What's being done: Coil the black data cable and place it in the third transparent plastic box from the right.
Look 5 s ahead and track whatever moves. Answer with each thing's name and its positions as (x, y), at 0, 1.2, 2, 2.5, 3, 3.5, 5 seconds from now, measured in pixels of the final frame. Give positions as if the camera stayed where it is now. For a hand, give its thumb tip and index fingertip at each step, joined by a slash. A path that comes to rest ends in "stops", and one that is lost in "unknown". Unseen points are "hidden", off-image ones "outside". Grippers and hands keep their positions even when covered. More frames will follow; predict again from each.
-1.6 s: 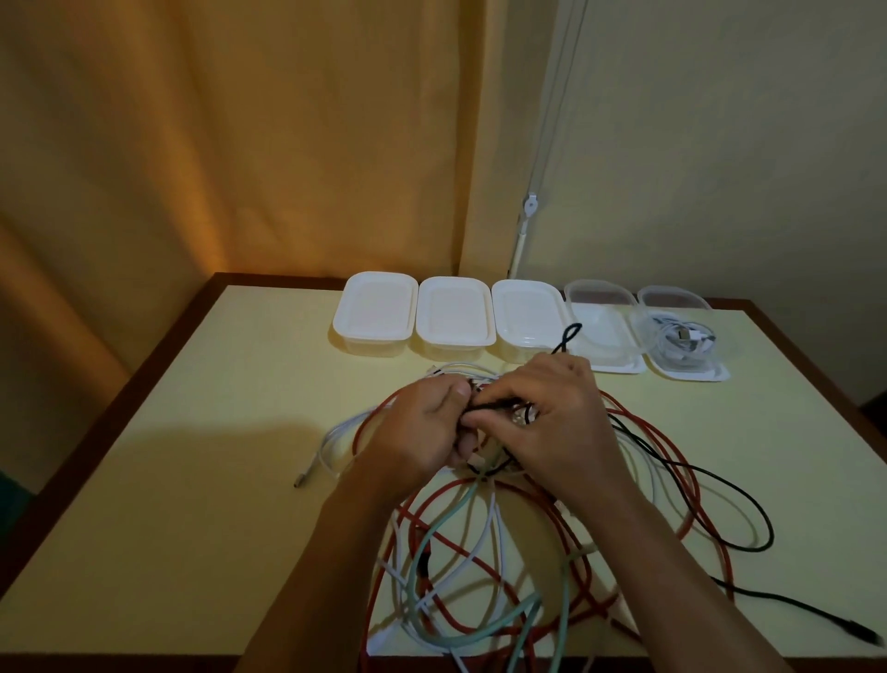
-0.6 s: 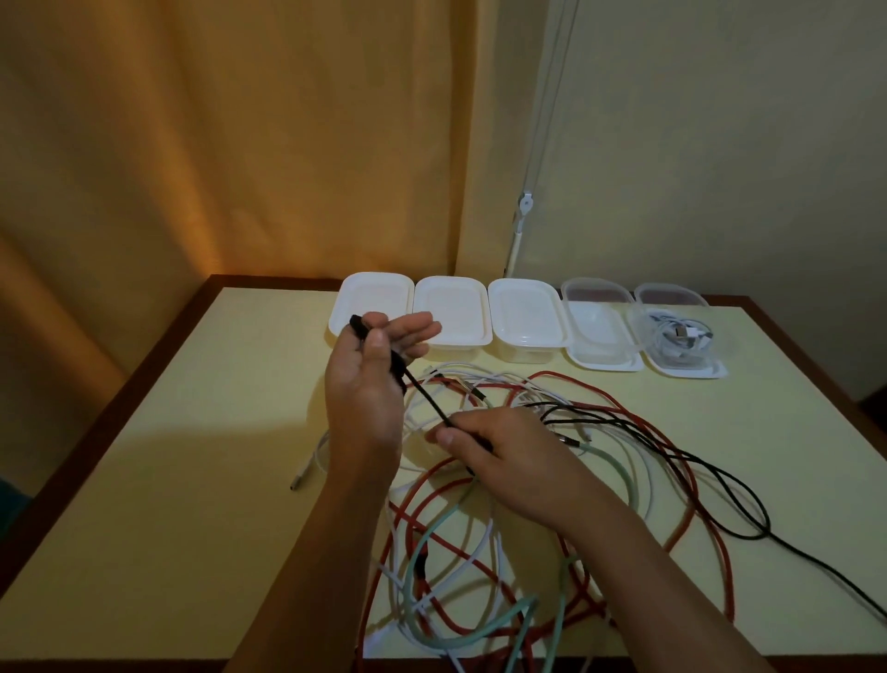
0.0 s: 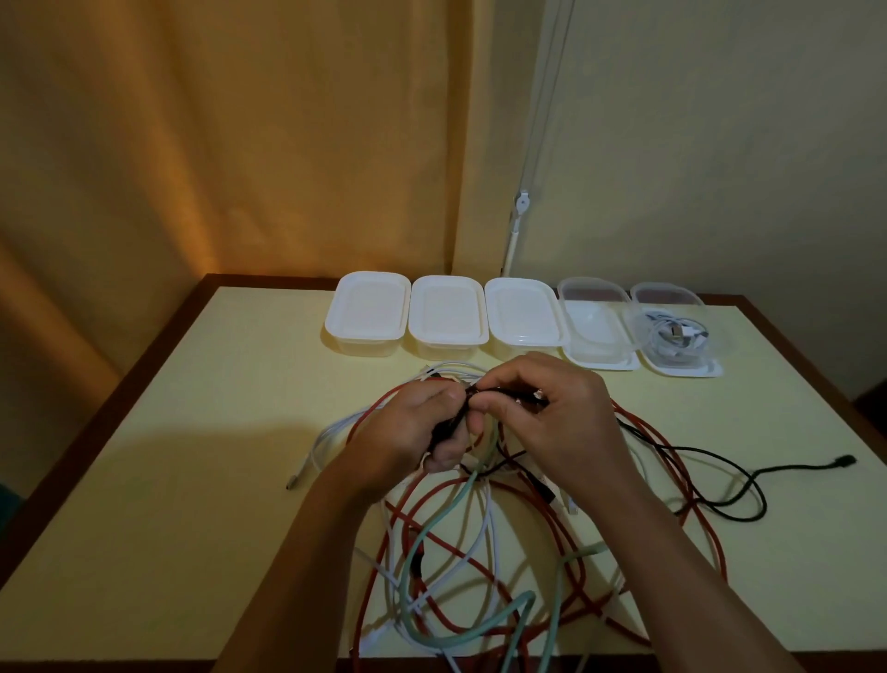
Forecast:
black data cable: (466, 404) (455, 412) (415, 361) (456, 414) (474, 418) (469, 413) (483, 428)
left hand: (461, 383)/(476, 427) (447, 386)/(458, 409) (392, 332)/(416, 342) (437, 363)/(450, 381) (463, 374)/(477, 440) (440, 353)/(447, 370) (461, 380)/(467, 422)
right hand: (477, 397)/(479, 389) (461, 407)/(464, 404) (458, 402)/(437, 399) (452, 421)/(440, 420) (455, 432)/(443, 380) (465, 393)/(453, 389) (491, 381)/(481, 384)

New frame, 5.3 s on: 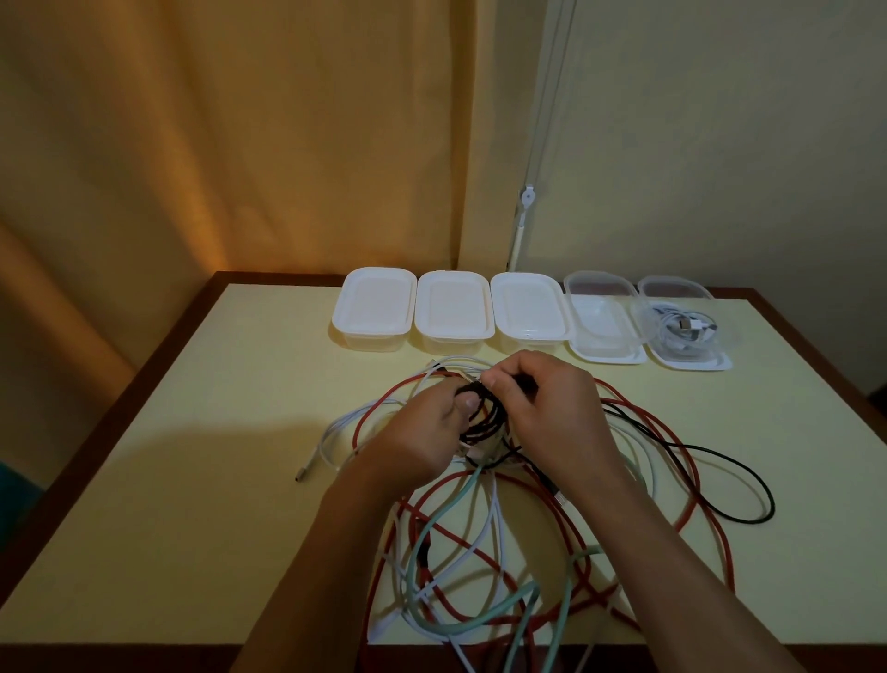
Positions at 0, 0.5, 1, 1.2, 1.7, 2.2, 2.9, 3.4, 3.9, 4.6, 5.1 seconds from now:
black data cable: (485, 413) (474, 405) (483, 410) (478, 394) (483, 392) (480, 406) (491, 419) (490, 441) (500, 434) (464, 392) (470, 390)
left hand: (473, 387)/(486, 397) (463, 374)/(480, 404) (471, 388)/(491, 391) (464, 387)/(478, 394) (472, 381)/(478, 390) (467, 383)/(481, 392) (475, 391)/(499, 413) (479, 403)/(462, 432) (488, 396)/(484, 432) (460, 358)/(482, 386) (470, 373)/(486, 378)
right hand: (490, 368)/(486, 380) (475, 389)/(494, 346) (478, 392)/(486, 391) (474, 395)/(485, 395) (484, 386)/(490, 378) (491, 390)/(479, 409) (494, 383)/(464, 400) (485, 368)/(499, 409) (526, 329)/(540, 381) (472, 388)/(492, 430) (476, 384)/(485, 408)

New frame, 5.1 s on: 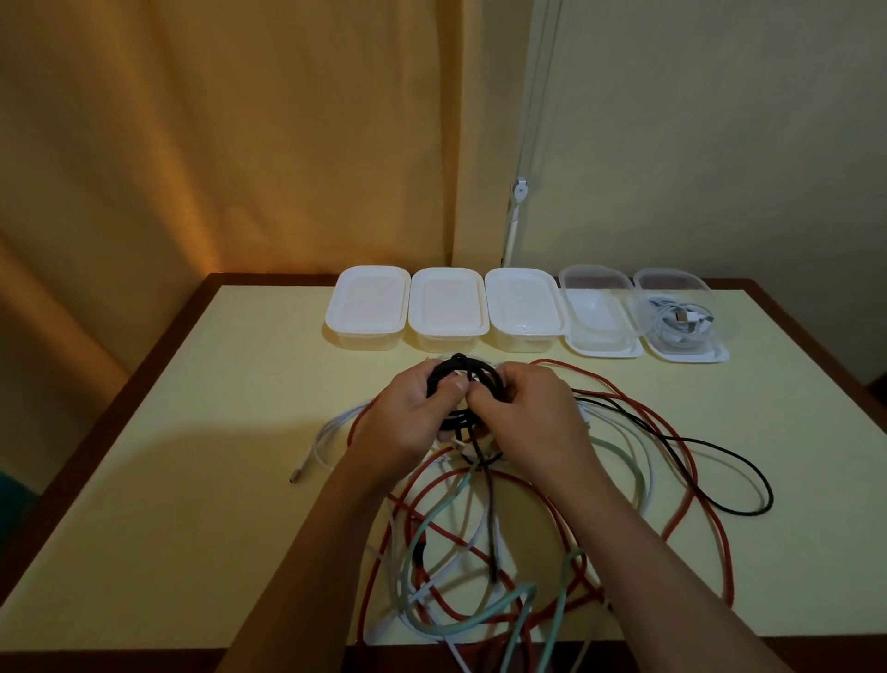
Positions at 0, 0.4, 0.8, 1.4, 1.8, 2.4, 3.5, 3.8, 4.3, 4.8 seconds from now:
black data cable: (464, 387) (472, 387) (475, 387) (465, 389) (462, 387) (470, 394) (455, 376) (460, 374) (479, 366) (462, 378)
left hand: (463, 370)/(480, 375) (471, 380)/(486, 393) (476, 376)/(492, 379) (468, 405)/(468, 396) (472, 378)/(490, 381) (453, 363)/(461, 401) (432, 350)/(444, 383) (436, 350)/(455, 385) (472, 368)/(490, 380) (462, 377)/(470, 377)
right hand: (470, 381)/(480, 405) (478, 387)/(477, 405) (481, 377)/(457, 382) (497, 368)/(465, 378) (491, 357)/(451, 374) (481, 341)/(491, 388) (472, 390)/(474, 405) (466, 376)/(489, 373) (490, 346)/(498, 379) (489, 361)/(477, 383)

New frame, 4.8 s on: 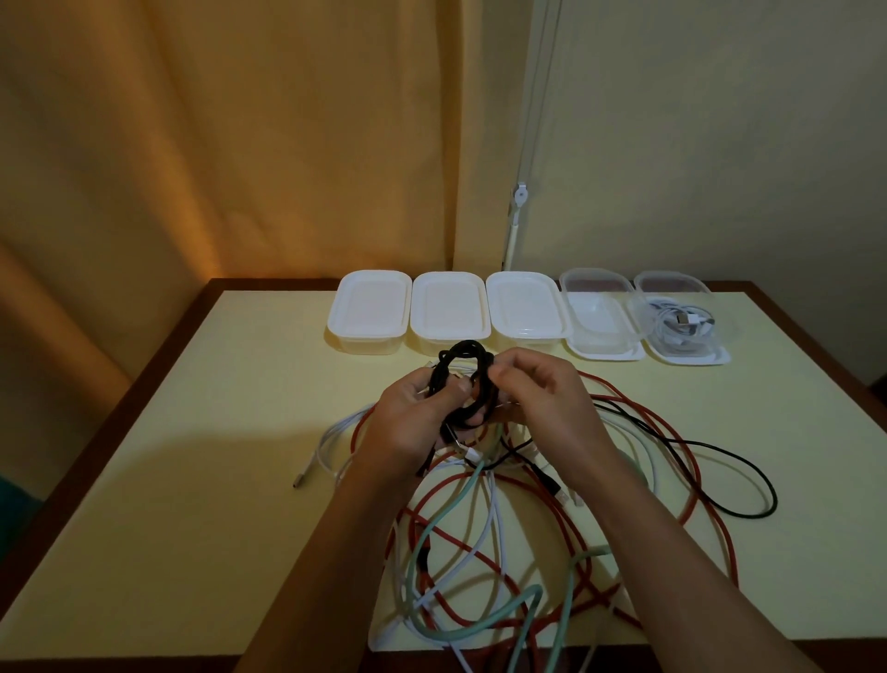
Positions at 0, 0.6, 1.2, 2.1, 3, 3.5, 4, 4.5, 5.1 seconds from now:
black data cable: (464, 382) (458, 388) (467, 384) (495, 382) (468, 372) (456, 357) (457, 367) (471, 374) (475, 368)
left hand: (464, 381)/(472, 381) (464, 392)/(470, 396) (462, 381)/(478, 376) (492, 400)/(497, 385) (469, 396)/(462, 388) (451, 375)/(449, 374) (453, 385)/(456, 382) (447, 384)/(467, 376) (459, 380)/(473, 381)
right hand: (491, 364)/(479, 387) (463, 382)/(463, 379) (477, 371)/(476, 386) (500, 365)/(495, 371) (501, 359)/(479, 352) (499, 375)/(482, 394) (482, 398)/(474, 396) (484, 380)/(487, 404) (485, 372)/(487, 394)

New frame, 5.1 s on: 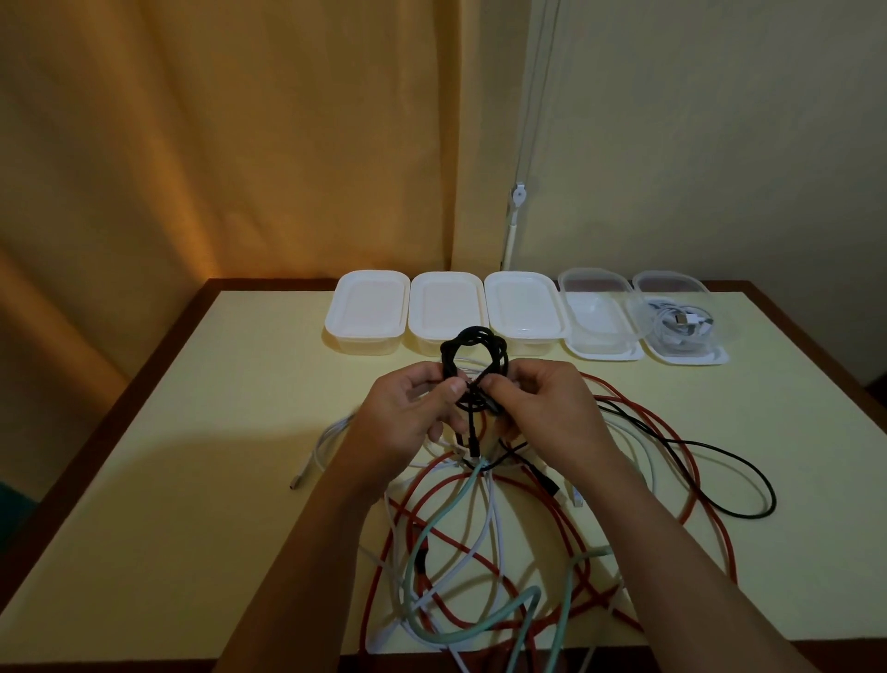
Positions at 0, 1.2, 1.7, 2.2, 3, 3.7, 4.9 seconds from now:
black data cable: (474, 368) (470, 375) (485, 391) (495, 396) (491, 389) (473, 377) (616, 284)
left hand: (458, 380)/(471, 381) (446, 375)/(473, 386) (471, 396)/(488, 391) (478, 396)/(490, 391) (476, 393)/(484, 385) (457, 376)/(469, 381) (519, 404)/(511, 367)
right hand: (483, 372)/(486, 394) (475, 404)/(465, 380) (482, 366)/(474, 378) (478, 395)/(479, 402) (482, 373)/(479, 388) (496, 358)/(483, 373) (617, 276)/(642, 271)

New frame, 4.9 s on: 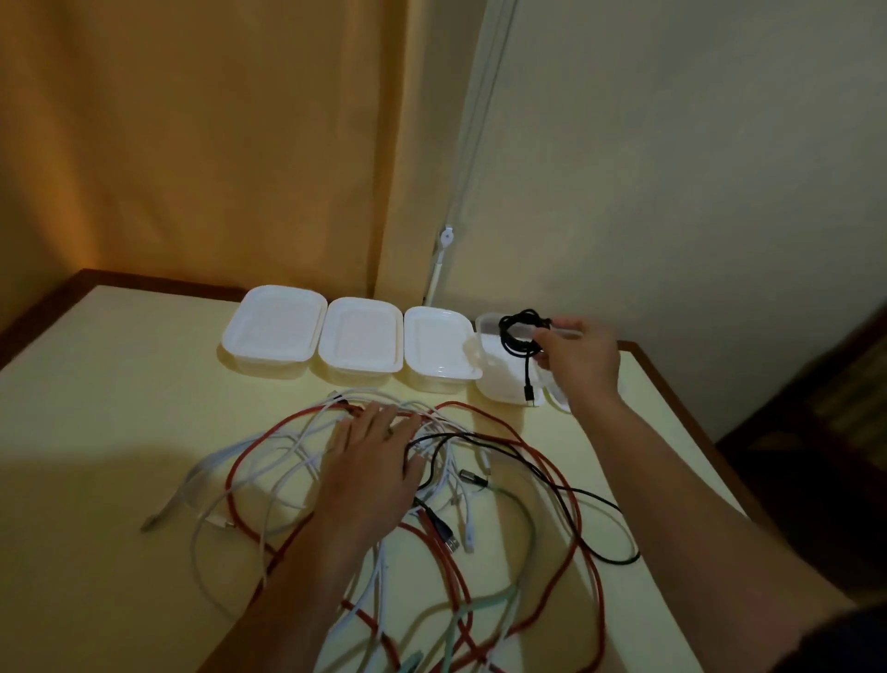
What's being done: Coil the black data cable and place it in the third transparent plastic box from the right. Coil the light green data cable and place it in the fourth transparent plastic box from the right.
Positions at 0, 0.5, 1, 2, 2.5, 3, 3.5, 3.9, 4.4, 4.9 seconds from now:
black data cable: (524, 334) (514, 341) (499, 349) (500, 354) (500, 354) (500, 354) (500, 354) (500, 354) (500, 354) hidden
light green data cable: (464, 611) (464, 611) (464, 611) (464, 611) (464, 611) outside (310, 564) outside hidden hidden
left hand: (422, 445)/(419, 405) (422, 445)/(420, 408) (422, 445)/(419, 408) (382, 465)/(389, 460) (376, 459)/(383, 454) (365, 445)/(380, 437) (357, 372)/(385, 389) (310, 226)/(340, 264) unknown
right hand: (525, 328)/(548, 325) (531, 336)/(531, 334) (525, 342)/(523, 353) (461, 442)/(440, 425) (394, 453)/(403, 461) (388, 450)/(404, 479) (392, 407)/(392, 441) (333, 418)/(309, 493) (357, 313)/(472, 306) (452, 259)/(453, 311)

